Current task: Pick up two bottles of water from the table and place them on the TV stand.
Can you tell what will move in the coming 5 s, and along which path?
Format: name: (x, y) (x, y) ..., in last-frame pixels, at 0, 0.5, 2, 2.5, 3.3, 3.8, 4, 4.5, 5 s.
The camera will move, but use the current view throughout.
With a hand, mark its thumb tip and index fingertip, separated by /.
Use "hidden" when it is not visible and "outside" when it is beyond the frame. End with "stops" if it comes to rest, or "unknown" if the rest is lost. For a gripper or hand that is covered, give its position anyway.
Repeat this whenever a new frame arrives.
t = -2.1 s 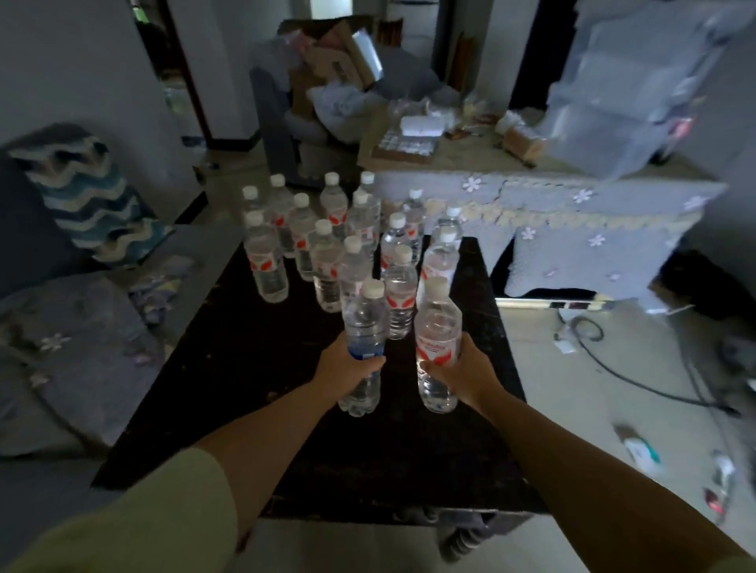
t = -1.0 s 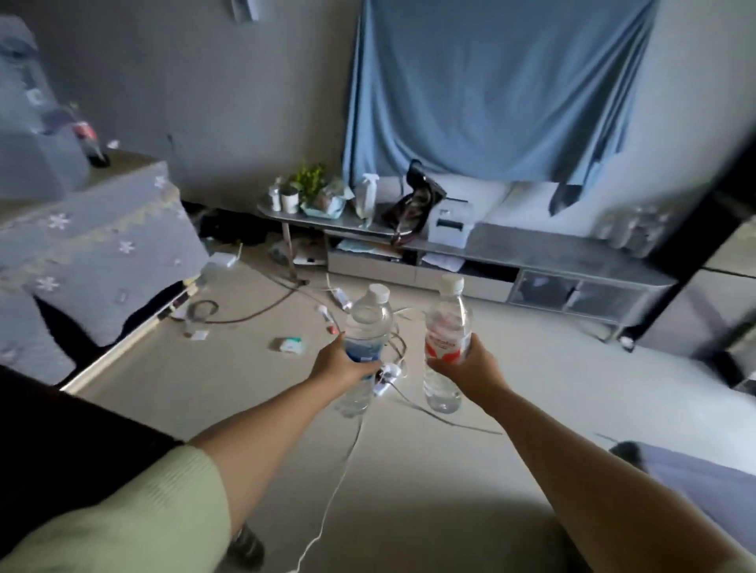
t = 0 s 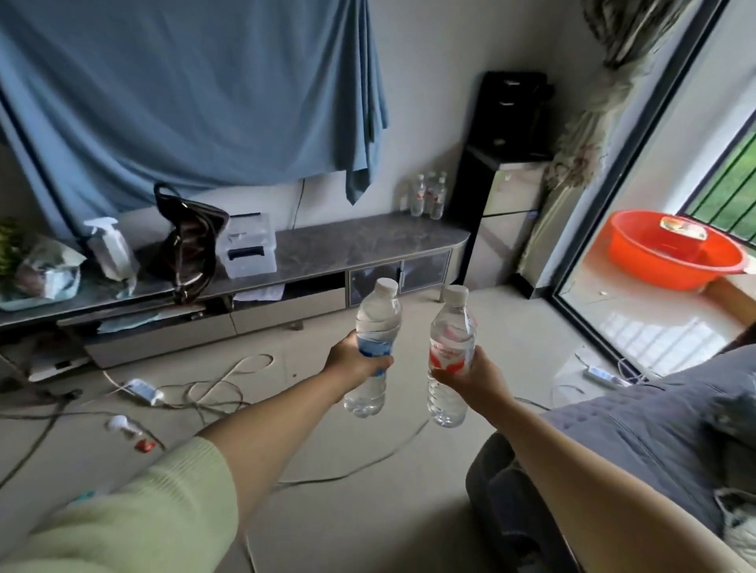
blue-label water bottle: (373, 347) (411, 283) (426, 180) (430, 194) (426, 213) (428, 202) stops
red-label water bottle: (450, 356) (475, 296) (469, 195) (466, 206) (456, 225) (453, 214) stops
left hand: (392, 360)/(380, 341) (427, 284)/(415, 275) (436, 174)/(431, 174) (438, 188)/(432, 187) (433, 208)/(425, 206) (436, 197)/(425, 195) (438, 181)/(425, 180) (439, 153)/(432, 149) (404, 148)/(392, 143)
right hand: (428, 373)/(448, 356) (460, 292)/(473, 284) (459, 176)/(467, 177) (456, 189)/(464, 190) (447, 210)/(455, 208) (451, 200)/(462, 196) (454, 185)/(466, 181) (454, 149)/(454, 151) (421, 147)/(420, 149)

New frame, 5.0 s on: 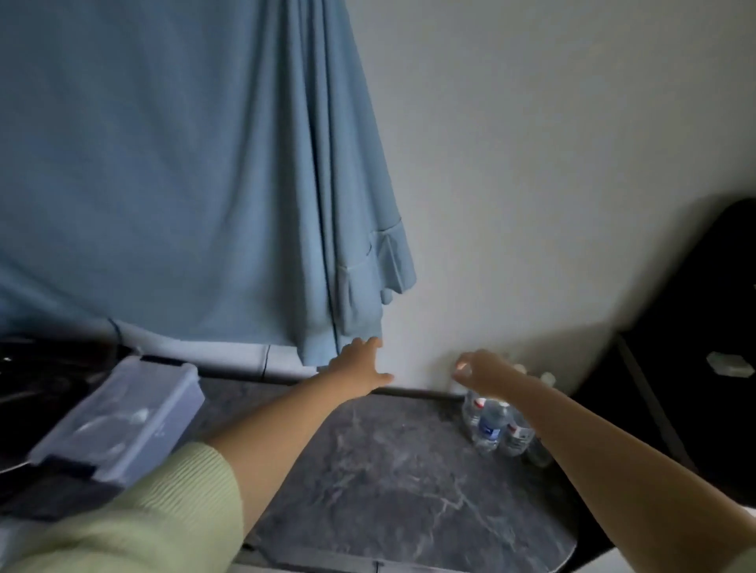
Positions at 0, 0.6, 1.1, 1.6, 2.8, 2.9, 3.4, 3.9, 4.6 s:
left hand: (393, 376)/(379, 342) (85, 521)/(51, 482) unknown
right hand: (452, 370)/(456, 364) (200, 452)/(216, 442) outside unknown

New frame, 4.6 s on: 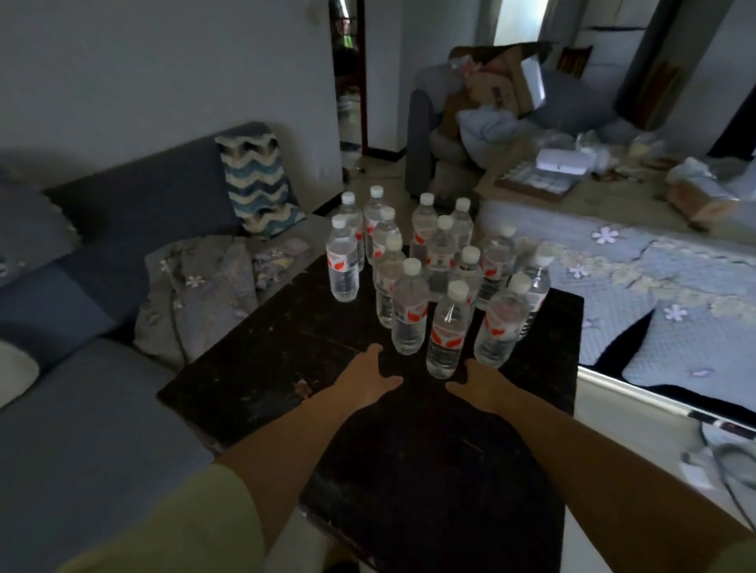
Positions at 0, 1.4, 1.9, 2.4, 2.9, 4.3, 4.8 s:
red-label water bottle: (410, 308) (398, 327) (416, 372) (486, 407) outside hidden hidden
red-label water bottle: (449, 331) (450, 345) (476, 389) (577, 497) outside hidden hidden
left hand: (403, 377)/(378, 344) (415, 334)/(395, 323) (434, 383)/(417, 364) (497, 431)/(498, 406) outside unknown
right hand: (444, 382)/(454, 368) (430, 350)/(453, 336) (452, 391)/(479, 377) (535, 471)/(574, 485) outside unknown

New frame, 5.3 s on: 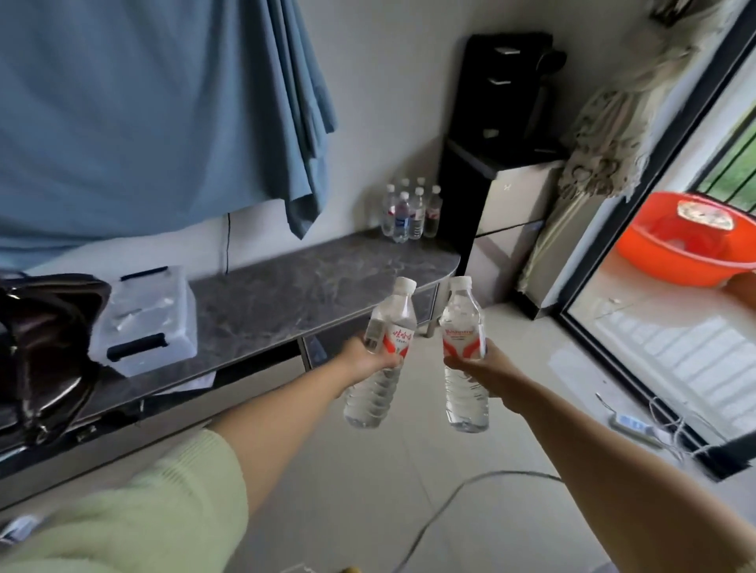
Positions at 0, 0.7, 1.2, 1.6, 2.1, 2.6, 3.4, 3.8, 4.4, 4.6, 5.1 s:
red-label water bottle: (382, 352) (407, 248) (389, 227) (375, 222) (373, 236) (374, 230) (374, 232) (374, 232) (374, 232) hidden hidden
red-label water bottle: (464, 354) (465, 231) (436, 207) (412, 209) (396, 229) (391, 227) (389, 224) (389, 224) (389, 224) (389, 224) hidden
left hand: (402, 363)/(389, 348) (427, 238)/(414, 242) (403, 214)/(394, 218) (384, 209)/(377, 209) (381, 229)/(372, 224) (383, 225)/(373, 221) (386, 198)/(376, 200) (404, 151)/(397, 149) (401, 148)/(390, 146) (404, 162)/(395, 160) (326, 176)/(309, 182)
right hand: (442, 362)/(450, 351) (450, 236)/(455, 235) (424, 212)/(429, 213) (400, 214)/(414, 215) (387, 232)/(401, 234) (383, 233)/(397, 233) (406, 216)/(426, 219) (419, 168)/(433, 162) (418, 150)/(423, 144) (413, 160)/(415, 158) (338, 172)/(336, 172)

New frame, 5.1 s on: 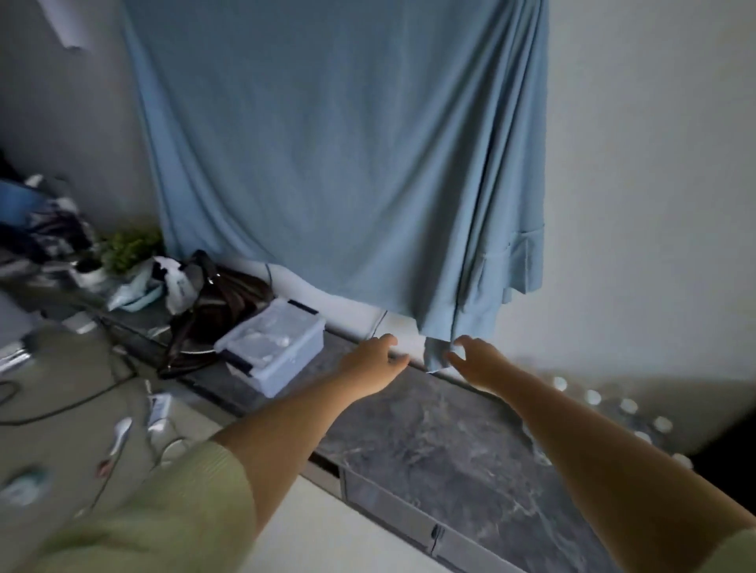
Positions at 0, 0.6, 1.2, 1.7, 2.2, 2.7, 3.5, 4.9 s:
left hand: (406, 354)/(393, 343) outside outside unknown
right hand: (444, 352)/(454, 346) (16, 452)/(50, 433) outside outside unknown

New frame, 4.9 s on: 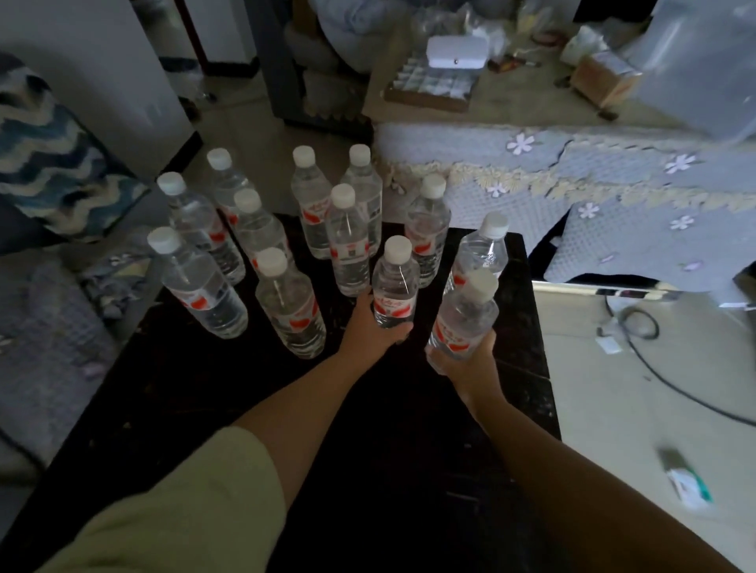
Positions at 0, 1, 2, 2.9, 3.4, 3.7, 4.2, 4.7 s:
red-label water bottle: (395, 289) (434, 353) outside hidden hidden hidden hidden hidden
red-label water bottle: (462, 323) (532, 386) hidden hidden hidden hidden hidden hidden
left hand: (410, 330)/(383, 288) (443, 386)/(432, 345) outside unknown
right hand: (426, 351)/(470, 318) (490, 398)/(513, 391) unknown

